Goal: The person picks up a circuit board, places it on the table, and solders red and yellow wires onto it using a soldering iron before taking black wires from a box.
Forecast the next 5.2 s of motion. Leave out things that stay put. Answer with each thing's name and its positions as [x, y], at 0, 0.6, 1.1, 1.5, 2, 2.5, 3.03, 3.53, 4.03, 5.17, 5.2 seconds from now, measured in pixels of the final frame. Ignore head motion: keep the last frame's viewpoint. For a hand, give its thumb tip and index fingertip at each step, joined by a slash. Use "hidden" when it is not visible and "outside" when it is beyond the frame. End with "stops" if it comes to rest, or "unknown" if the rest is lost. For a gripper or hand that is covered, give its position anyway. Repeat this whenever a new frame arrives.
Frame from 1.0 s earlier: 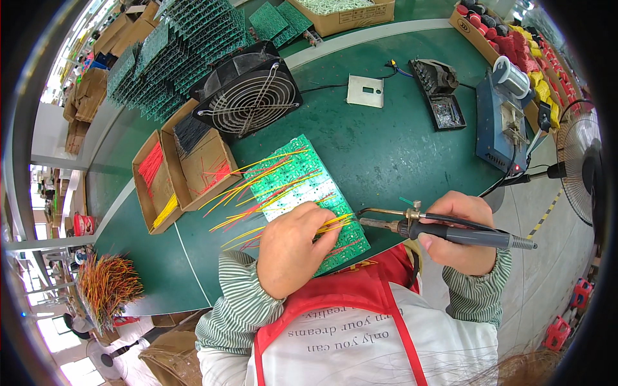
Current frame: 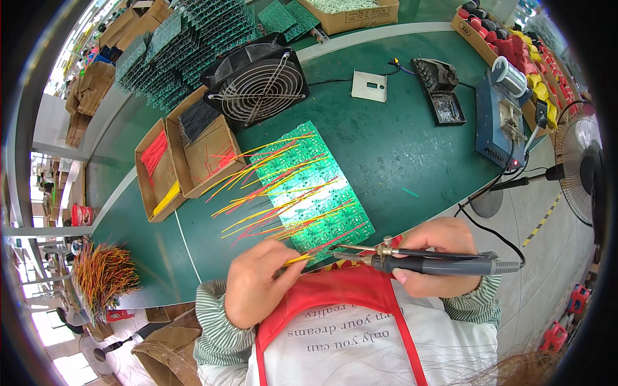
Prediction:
soldering iron with solder feeder: [425, 263] [411, 260] [428, 259] [430, 256] [432, 253] [445, 251] [445, 248] [455, 245] [458, 240] [445, 199] [444, 198]
small bunch of yellow wires: [297, 259] [298, 255] [256, 247] [312, 249] [314, 248] [328, 245] [330, 240] [283, 218] [348, 229] [174, 192] [175, 192]
left hand: [297, 265]/[293, 259] [304, 262]/[298, 257] [264, 249]/[257, 244] [319, 254]/[313, 248] [316, 254]/[310, 249] [331, 250]/[327, 245] [335, 246]/[329, 242] [285, 222]/[280, 216] [351, 237]/[346, 230] [163, 196]/[162, 192] [166, 195]/[166, 191]
right hand: [398, 271]/[406, 258] [385, 270]/[392, 255] [403, 266]/[413, 252] [406, 264]/[414, 249] [406, 261]/[416, 246] [422, 258]/[433, 242] [420, 254]/[430, 240] [436, 254]/[447, 237] [437, 246]/[445, 232] [430, 204]/[437, 189] [430, 203]/[436, 188]

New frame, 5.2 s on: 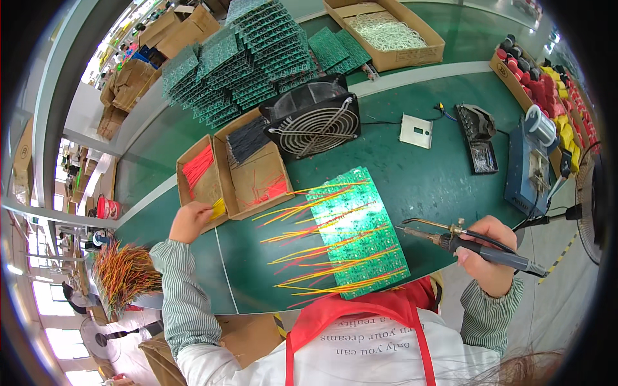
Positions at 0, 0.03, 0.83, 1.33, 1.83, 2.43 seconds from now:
soldering iron with solder feeder: [473, 249] [473, 248] [461, 219] [465, 226] stops
left hand: [204, 210]/[203, 206] [208, 210]/[208, 206] [252, 151]/[252, 148] [245, 146]/[247, 141] [238, 156]/[239, 155] [247, 172]/[245, 171]
right hand: [460, 253]/[467, 240] [460, 252]/[467, 238] [449, 225]/[456, 213] [449, 230]/[456, 217] [452, 236]/[458, 225] [446, 232]/[454, 220]

